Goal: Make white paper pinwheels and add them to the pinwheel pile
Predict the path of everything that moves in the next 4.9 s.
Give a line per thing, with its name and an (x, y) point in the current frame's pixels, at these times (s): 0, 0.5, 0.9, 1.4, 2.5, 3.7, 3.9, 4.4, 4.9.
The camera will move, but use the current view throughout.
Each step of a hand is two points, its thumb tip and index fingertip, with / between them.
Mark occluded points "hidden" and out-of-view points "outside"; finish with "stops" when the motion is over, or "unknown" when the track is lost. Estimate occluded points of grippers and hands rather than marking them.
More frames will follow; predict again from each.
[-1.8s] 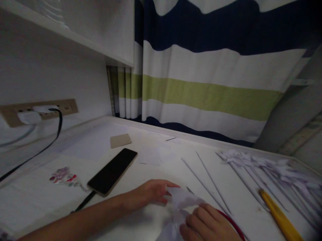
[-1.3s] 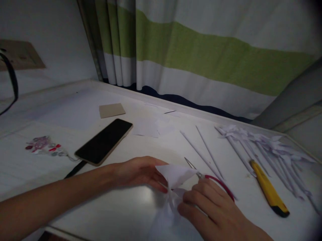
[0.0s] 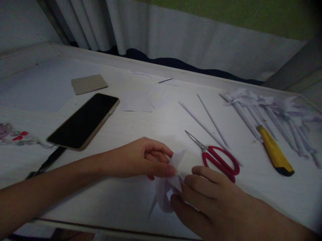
white paper pinwheel head: (171, 182) (165, 188) (160, 193) (154, 195) (148, 205) (146, 205) (145, 205) (140, 200) (137, 202)
left hand: (176, 174)/(177, 163) (172, 178)/(171, 175) (166, 182)/(163, 185) (154, 188)/(152, 188) (147, 194)/(140, 195) (144, 196)/(146, 197) (144, 194)/(146, 194) (140, 186)/(131, 186) (140, 188)/(130, 184)
right hand: (183, 212)/(172, 207) (184, 212)/(172, 214) (174, 215)/(166, 210) (166, 212)/(156, 207) (167, 215)/(150, 208) (163, 222)/(145, 215) (161, 217)/(142, 209) (157, 213)/(145, 203) (154, 210)/(145, 199)

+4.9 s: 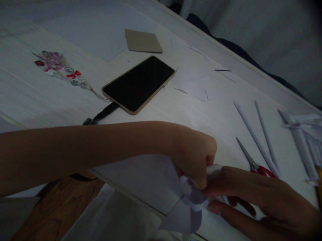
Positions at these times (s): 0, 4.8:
white paper pinwheel head: (196, 196) (194, 204)
left hand: (202, 183)/(199, 176) (196, 186)/(196, 182)
right hand: (212, 212)/(203, 196) (215, 234)/(202, 220)

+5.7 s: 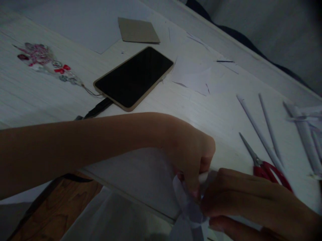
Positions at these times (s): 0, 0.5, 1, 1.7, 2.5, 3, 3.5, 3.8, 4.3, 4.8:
white paper pinwheel head: (194, 206) (190, 205) (190, 205) (190, 215) (218, 211) (220, 196) (217, 192) (212, 187) (204, 185) (238, 176)
left hand: (196, 198)/(186, 182) (196, 191)/(197, 188) (198, 191)/(200, 191) (191, 200)/(187, 190) (227, 202)/(217, 192) (219, 187)/(215, 188) (214, 182)/(212, 181) (211, 177)/(211, 176) (208, 174)/(208, 172) (231, 169)/(238, 174)

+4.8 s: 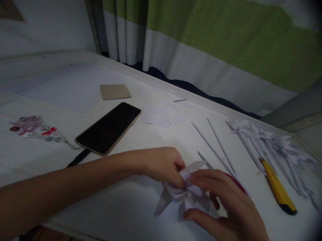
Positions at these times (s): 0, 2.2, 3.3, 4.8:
white paper pinwheel head: (185, 192) (194, 156) (200, 159) (195, 146)
rolled white paper stick: (215, 153) (210, 140) (214, 147) (217, 158)
left hand: (182, 188)/(186, 190) (199, 154)/(187, 154) (190, 157)/(212, 146) (196, 149)/(201, 139)
right hand: (189, 212)/(192, 186) (224, 146)/(221, 145) (239, 155)/(231, 170) (237, 161)/(231, 175)

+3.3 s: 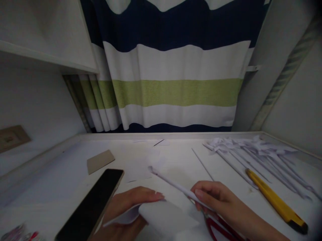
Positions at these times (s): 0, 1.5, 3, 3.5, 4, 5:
white paper pinwheel head: (153, 214) (152, 201) (161, 147) (182, 132) (239, 136) hidden
rolled white paper stick: (181, 189) (187, 199) (185, 169) (204, 158) (259, 155) hidden
left hand: (150, 214)/(156, 199) (154, 203)/(155, 192) (126, 160)/(140, 162) (131, 162)/(140, 164) (135, 166)/(138, 166) (164, 212)/(167, 214)
right hand: (193, 191)/(198, 208) (194, 198)/(200, 215) (195, 178)/(191, 179) (211, 162)/(207, 160) (265, 163)/(268, 161) unknown

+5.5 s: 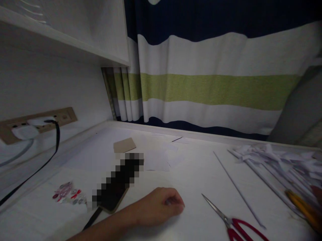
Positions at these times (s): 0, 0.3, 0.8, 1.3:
white paper square: (156, 161) (155, 161) (163, 176) (164, 218)
left hand: (183, 208)/(185, 212) (168, 189)/(168, 175) (165, 177)/(163, 167) (170, 192)/(166, 178)

